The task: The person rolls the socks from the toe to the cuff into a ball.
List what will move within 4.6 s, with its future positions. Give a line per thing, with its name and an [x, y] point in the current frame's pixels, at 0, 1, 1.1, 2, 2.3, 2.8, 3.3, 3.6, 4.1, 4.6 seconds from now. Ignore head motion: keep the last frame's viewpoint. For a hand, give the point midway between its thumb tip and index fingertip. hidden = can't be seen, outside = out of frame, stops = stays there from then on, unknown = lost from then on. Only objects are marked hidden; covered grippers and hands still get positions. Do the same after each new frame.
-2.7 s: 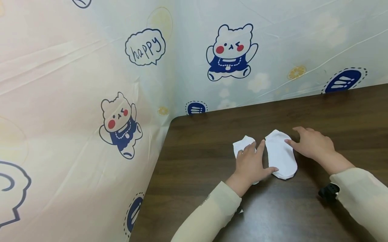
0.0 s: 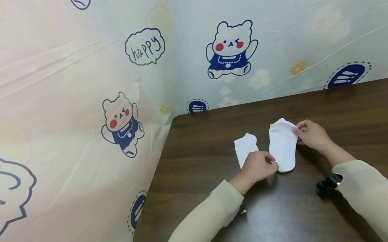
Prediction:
white ankle sock: [283, 145] [266, 146] [264, 147] [251, 152] [247, 153] [246, 156] [245, 157] [245, 157] [249, 157] [257, 157]
white ankle sock: [247, 152] [247, 152] [247, 152] [247, 152] [247, 152] [247, 152] [247, 152] [233, 160] [238, 161] [247, 161]
left hand: [270, 164] [255, 166] [254, 166] [240, 170] [236, 169] [233, 171] [235, 174] [238, 175] [245, 179] [250, 176]
right hand: [289, 128] [270, 127] [267, 128] [254, 135] [251, 137] [249, 140] [248, 141] [249, 142] [253, 145] [261, 145]

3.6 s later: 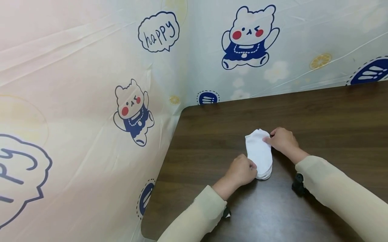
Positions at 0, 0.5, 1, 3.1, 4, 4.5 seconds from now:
white ankle sock: [259, 153] [263, 154] [271, 153] [274, 152] stops
white ankle sock: [259, 156] [265, 156] [274, 157] [278, 153] stops
left hand: [251, 171] [258, 175] [263, 173] [267, 167] [268, 171] [270, 168]
right hand: [263, 138] [267, 141] [276, 142] [272, 171] [273, 167] [274, 167]

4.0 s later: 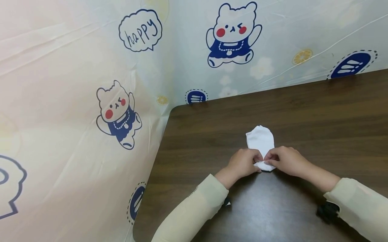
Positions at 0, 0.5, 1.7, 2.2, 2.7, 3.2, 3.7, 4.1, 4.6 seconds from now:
left hand: [256, 167] [258, 164] [255, 162] [254, 160] [253, 158] [254, 158] [253, 155] [251, 152] [252, 150]
right hand: [260, 163] [260, 162] [262, 160] [262, 158] [262, 162] [261, 156] [261, 153] stops

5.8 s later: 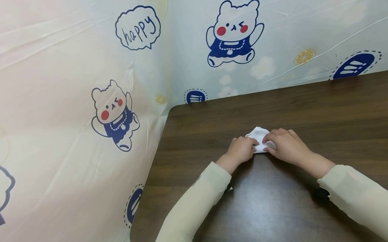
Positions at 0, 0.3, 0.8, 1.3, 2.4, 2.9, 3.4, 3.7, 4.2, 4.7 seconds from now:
white ankle sock: [259, 141] [261, 140] [261, 139] [262, 138] [262, 144] [263, 145] [266, 147] [266, 148] [267, 149] [264, 138]
white ankle sock: [259, 142] [261, 141] [261, 140] [262, 140] [262, 145] [263, 145] [266, 147] [266, 148] [267, 149] [264, 138]
left hand: [251, 146] [251, 144] [253, 146] [252, 142] [254, 146] [254, 146] [255, 146] [256, 148] [256, 149] [254, 137]

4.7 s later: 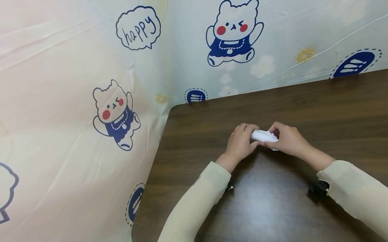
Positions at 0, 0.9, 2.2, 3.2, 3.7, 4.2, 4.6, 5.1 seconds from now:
white ankle sock: [264, 137] [264, 126] [260, 133] [265, 137] [266, 140] [265, 139] [265, 140] [268, 143]
white ankle sock: [264, 137] [264, 126] [260, 133] [265, 137] [266, 140] [265, 139] [265, 140] [268, 143]
left hand: [254, 136] [257, 126] [258, 130] [257, 131] [262, 135] [257, 132] [258, 132] [260, 136]
right hand: [261, 140] [261, 130] [260, 133] [262, 132] [262, 136] [268, 133] [271, 132] [265, 132]

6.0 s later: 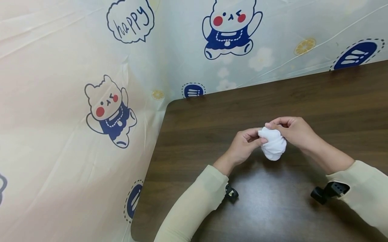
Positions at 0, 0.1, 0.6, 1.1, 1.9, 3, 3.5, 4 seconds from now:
white ankle sock: [273, 143] [273, 142] [274, 143] [272, 141] [269, 138] [264, 132] stops
white ankle sock: [273, 143] [273, 142] [274, 143] [272, 141] [269, 138] [264, 132] stops
left hand: [263, 137] [262, 137] [263, 132] [260, 134] [256, 129] [249, 125] [253, 122] [250, 127]
right hand: [262, 128] [263, 128] [263, 131] [268, 129] [271, 132] [267, 134] [272, 133] [274, 130]

